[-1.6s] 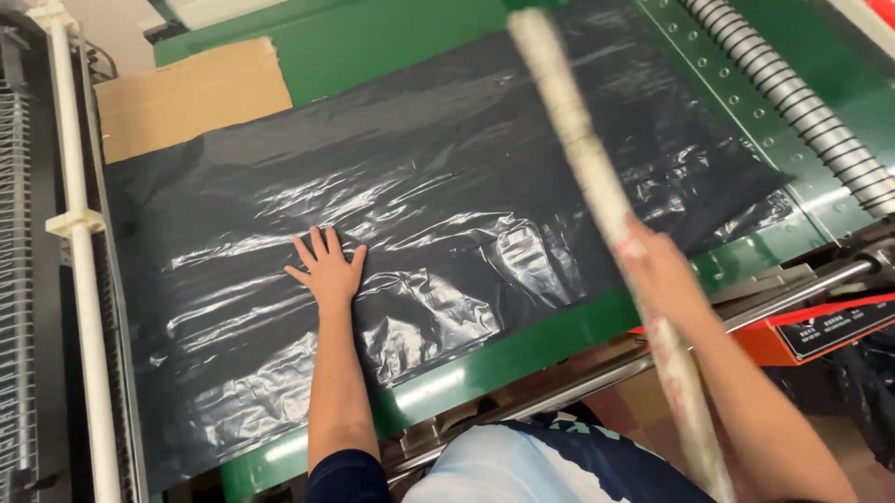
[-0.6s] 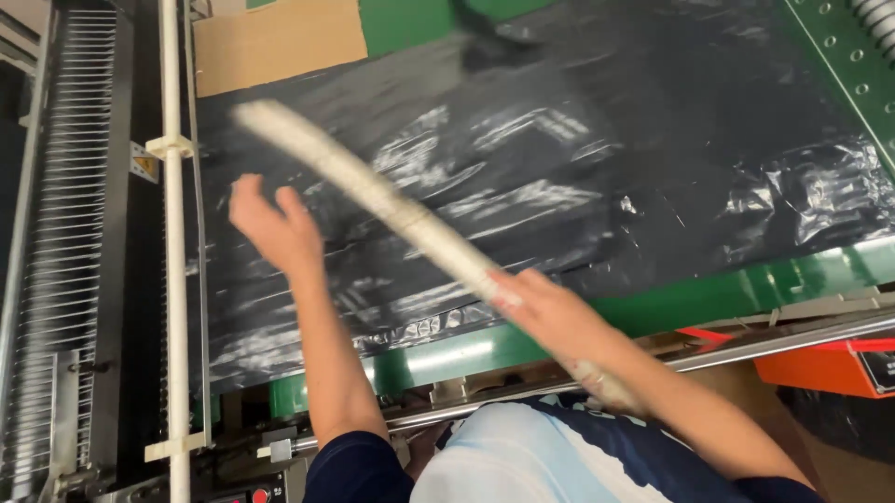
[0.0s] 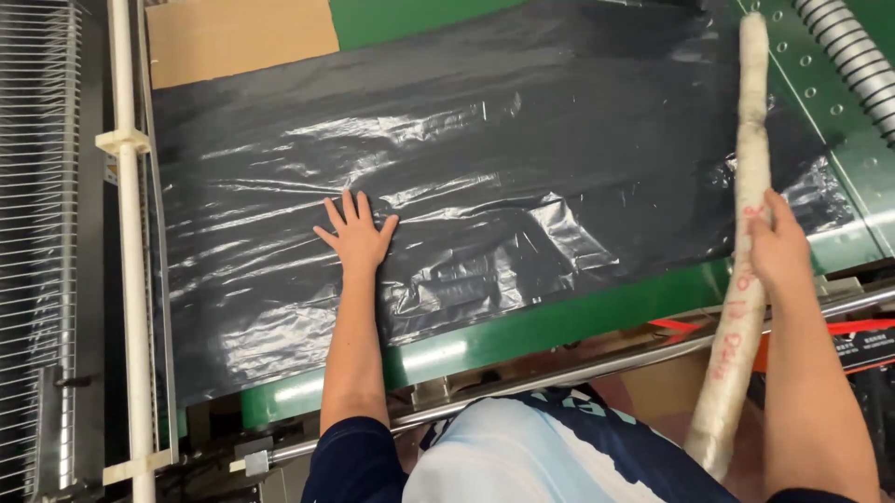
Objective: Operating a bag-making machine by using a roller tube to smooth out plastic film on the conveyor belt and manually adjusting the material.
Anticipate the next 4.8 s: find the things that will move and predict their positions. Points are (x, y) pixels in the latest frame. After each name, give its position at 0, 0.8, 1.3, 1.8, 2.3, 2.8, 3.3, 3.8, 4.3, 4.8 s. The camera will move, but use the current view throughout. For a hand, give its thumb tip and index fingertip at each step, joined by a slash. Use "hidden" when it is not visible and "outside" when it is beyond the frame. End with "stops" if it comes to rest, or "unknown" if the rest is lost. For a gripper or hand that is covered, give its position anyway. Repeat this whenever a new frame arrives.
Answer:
white wrapped roller tube: (751, 245) (597, 218) (643, 277) (727, 241) (504, 223) (521, 257) (713, 211) (790, 268) (365, 278) (542, 219)
black plastic film sheets: (475, 196) (480, 191) (484, 197) (465, 201) (494, 182) (484, 180) (471, 194) (454, 206) (503, 191) (503, 191)
left hand: (395, 215)/(360, 194) (325, 202)/(294, 178) (366, 219)/(337, 195) (418, 231)/(385, 201) (318, 214)/(296, 192) (297, 218)/(267, 206) (389, 199)/(357, 179) (392, 201)/(360, 182) (259, 221)/(221, 195) (338, 242)/(312, 221)
right hand: (757, 223)/(765, 193) (603, 238)/(606, 202) (610, 258)/(617, 264) (728, 219)/(736, 187) (551, 276)/(531, 233) (532, 279)/(518, 240) (707, 218)/(721, 186) (782, 224)/(798, 203) (491, 337)/(453, 308) (570, 291)/(566, 248)

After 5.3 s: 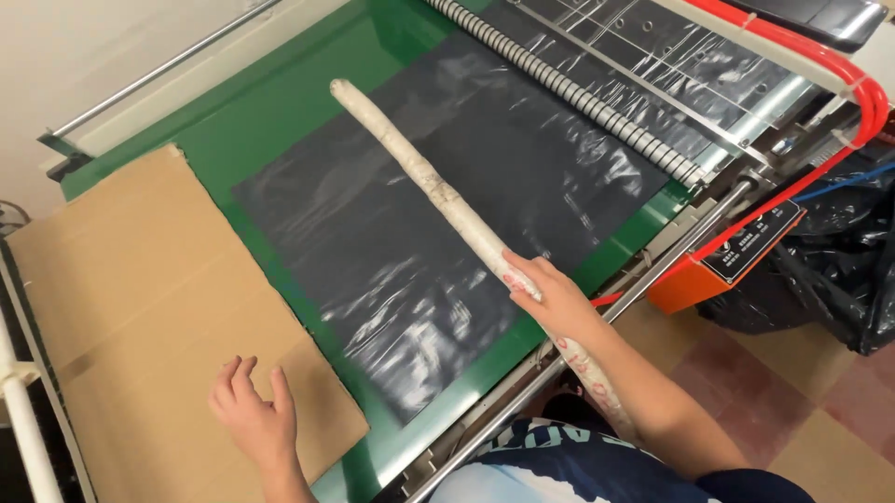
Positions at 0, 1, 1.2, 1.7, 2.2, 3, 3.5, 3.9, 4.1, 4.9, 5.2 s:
white wrapped roller tube: (496, 254) (285, 450) (291, 453) (539, 259) (617, 212) (582, 182) (439, 263) (320, 399) (495, 252) (531, 186) (295, 363)
black plastic film sheets: hidden hidden (164, 400) (336, 298) (382, 274) (410, 240) (385, 249) (385, 249) (370, 265) (351, 263) (358, 259)
left hand: (272, 371)/(252, 361) (147, 455)/(143, 444) (138, 460)/(141, 449) (308, 362)/(276, 355) (451, 343)/(416, 307) (497, 324)/(505, 320) (384, 337)/(377, 347) (181, 418)/(184, 419) (255, 348)/(227, 352) (293, 320)/(260, 318) (175, 407)/(139, 404)
right hand: (516, 290)/(506, 252) (396, 448)/(355, 433) (380, 453)/(341, 442) (520, 246)/(524, 243) (610, 197)/(600, 174) (601, 193)/(585, 171) (494, 284)/(467, 262) (401, 392)/(361, 379) (500, 253)/(483, 229) (534, 196)/(529, 175) (393, 376)/(356, 360)

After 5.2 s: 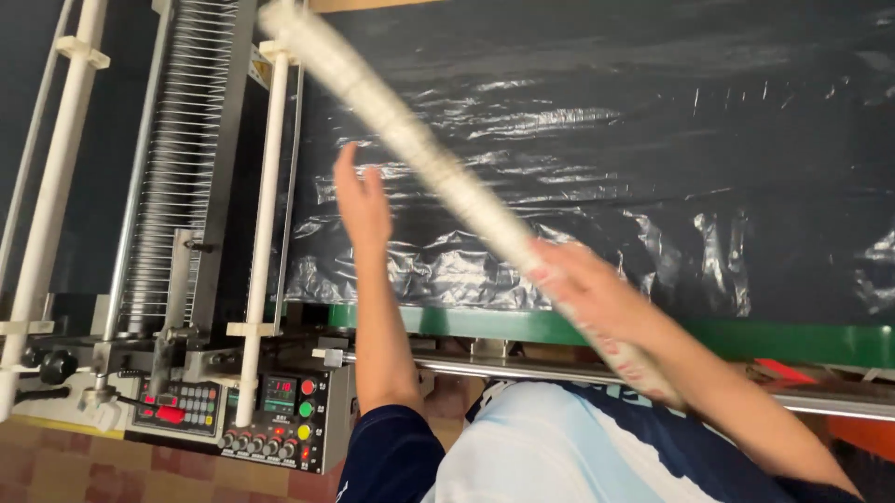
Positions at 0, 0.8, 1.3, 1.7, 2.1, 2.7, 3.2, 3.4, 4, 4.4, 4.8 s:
white wrapped roller tube: (482, 210) outside outside (590, 196) (601, 238) outside outside outside (726, 221) outside (612, 246)
black plastic film sheets: (608, 161) (633, 172) (632, 169) (648, 166) (648, 166) (622, 184) (607, 174) (615, 182) (663, 181) (648, 156) (657, 172)
left hand: (374, 168)/(354, 146) (529, 177)/(503, 149) (576, 197)/(549, 155) (457, 171)/(449, 139) (398, 135)/(391, 126) (669, 273)/(672, 211) outside outside (739, 455)/(760, 459) (497, 159)/(466, 134) (528, 185)/(501, 148)
right hand: (550, 286)/(531, 248) outside outside (641, 298)/(634, 259) (655, 309)/(639, 273) outside outside outside (843, 401)/(814, 345) outside (634, 269)/(618, 237)

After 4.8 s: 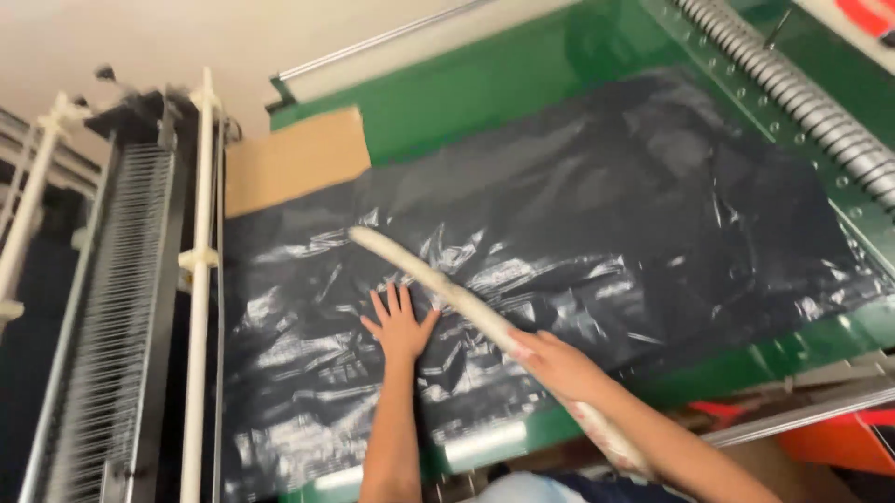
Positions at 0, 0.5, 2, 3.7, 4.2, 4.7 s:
white wrapped roller tube: (517, 344) (735, 274) (539, 430) (638, 458) stops
black plastic film sheets: (531, 272) (475, 278) (542, 301) (502, 275) (487, 274) (496, 266)
left hand: (437, 311)/(406, 287) (468, 341)/(450, 317) (473, 417)/(475, 406) (404, 359)/(378, 345) (376, 295)/(339, 292) (398, 221)/(379, 215)
right hand: (534, 360)/(513, 336) (740, 292)/(743, 257) (851, 466)/(822, 407) unknown

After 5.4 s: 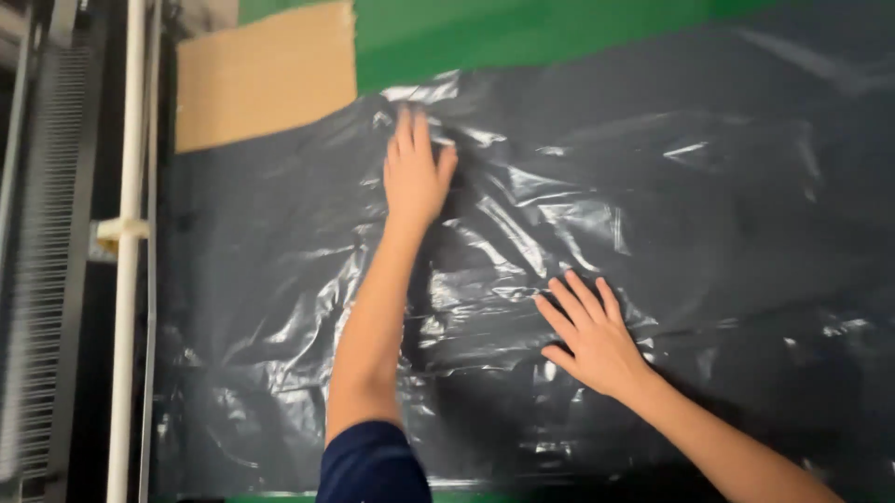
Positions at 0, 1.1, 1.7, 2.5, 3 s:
black plastic film sheets: (531, 279) (493, 338) (507, 302) (523, 374) (498, 335)
left hand: (449, 154)/(419, 122) outside/(852, 440) (832, 291)/(838, 273) outside (879, 370)/(836, 383)
right hand: (543, 347)/(538, 300) outside outside outside (831, 429)/(891, 436)

